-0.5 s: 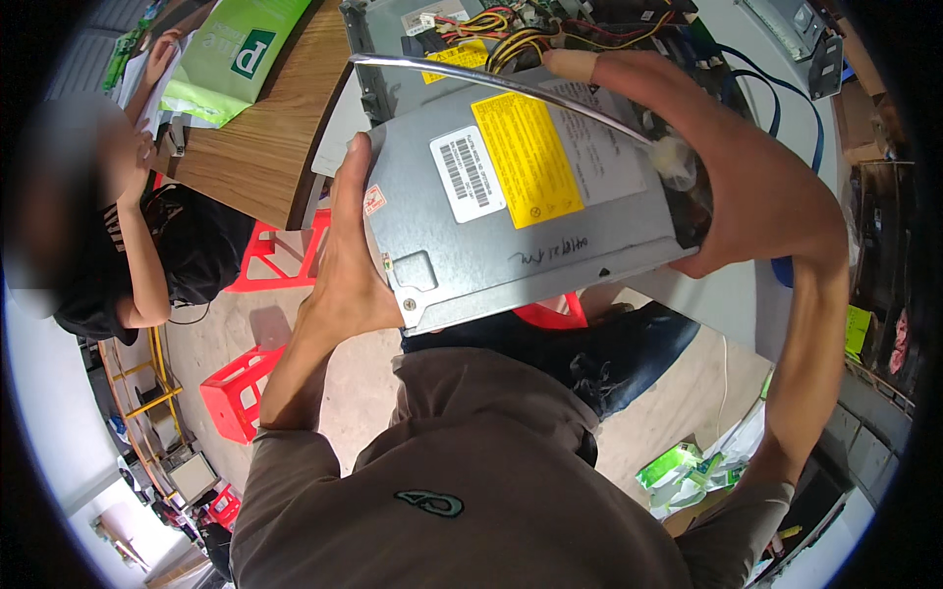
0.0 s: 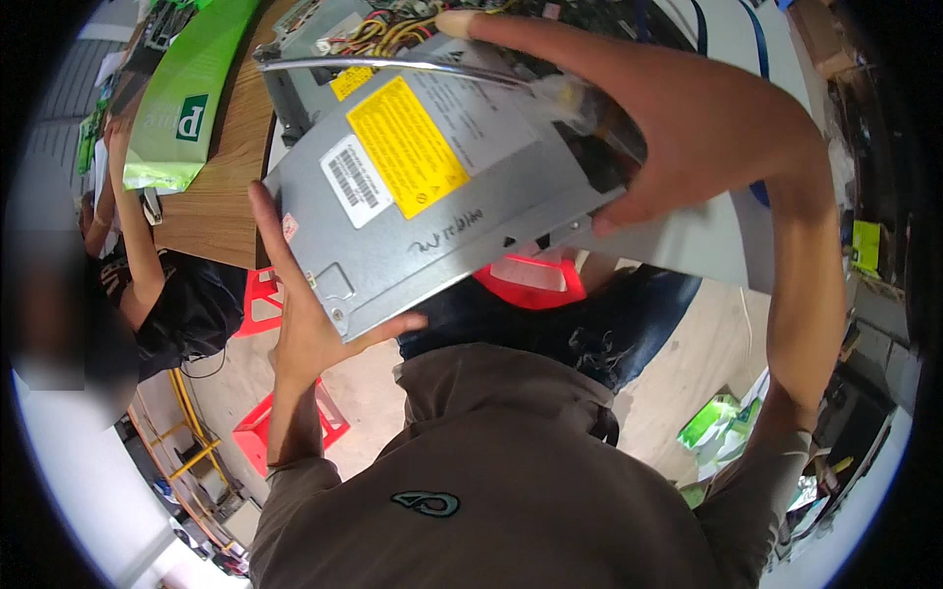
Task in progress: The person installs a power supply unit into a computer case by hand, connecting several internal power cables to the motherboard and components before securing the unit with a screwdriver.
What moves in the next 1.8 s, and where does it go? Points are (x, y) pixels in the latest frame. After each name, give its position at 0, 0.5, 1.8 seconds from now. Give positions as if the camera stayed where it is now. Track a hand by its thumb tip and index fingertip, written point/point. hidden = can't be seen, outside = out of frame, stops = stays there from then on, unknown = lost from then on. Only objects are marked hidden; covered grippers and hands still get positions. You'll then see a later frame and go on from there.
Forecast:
grey power supply unit with yellow label: (427, 180) (427, 176) (378, 176)
long screwdriver with clear handle: (516, 84) (536, 72) (737, 260)
left hand: (423, 317)/(249, 191) (411, 302)/(253, 177) (520, 196)/(518, 77)
right hand: (611, 165)/(479, 12) (664, 263)/(536, 67) (808, 212)/(788, 195)

